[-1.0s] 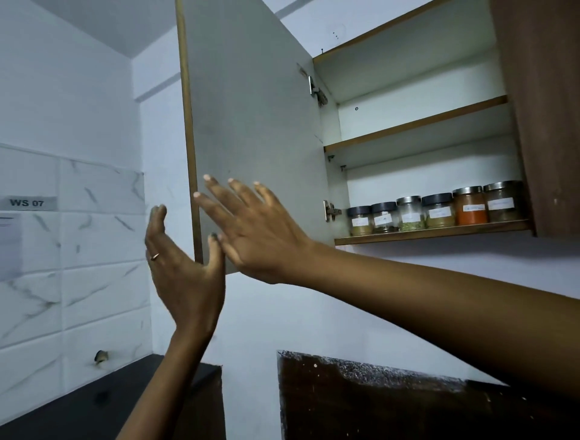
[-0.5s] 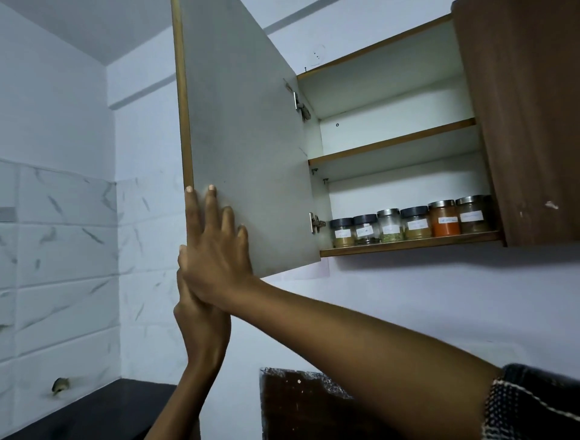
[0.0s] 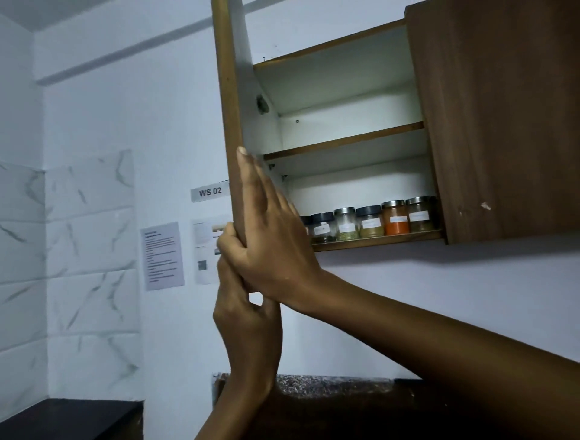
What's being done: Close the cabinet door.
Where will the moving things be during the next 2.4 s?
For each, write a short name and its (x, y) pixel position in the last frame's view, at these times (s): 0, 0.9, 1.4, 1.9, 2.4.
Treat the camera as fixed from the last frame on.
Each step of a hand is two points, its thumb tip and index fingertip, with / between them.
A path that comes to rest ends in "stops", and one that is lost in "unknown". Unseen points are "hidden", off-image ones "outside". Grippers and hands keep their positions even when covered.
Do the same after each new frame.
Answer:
wooden cabinet door: (243, 132) (357, 142) (351, 154) stops
left hand: (262, 284)/(239, 243) (440, 259)/(433, 217) (456, 255)/(437, 218) (454, 257)/(430, 221) (449, 247)/(431, 215)
right hand: (229, 226)/(241, 148) (440, 208)/(446, 177) (437, 215)/(446, 187) (440, 217)/(445, 194) (443, 225)/(448, 198)

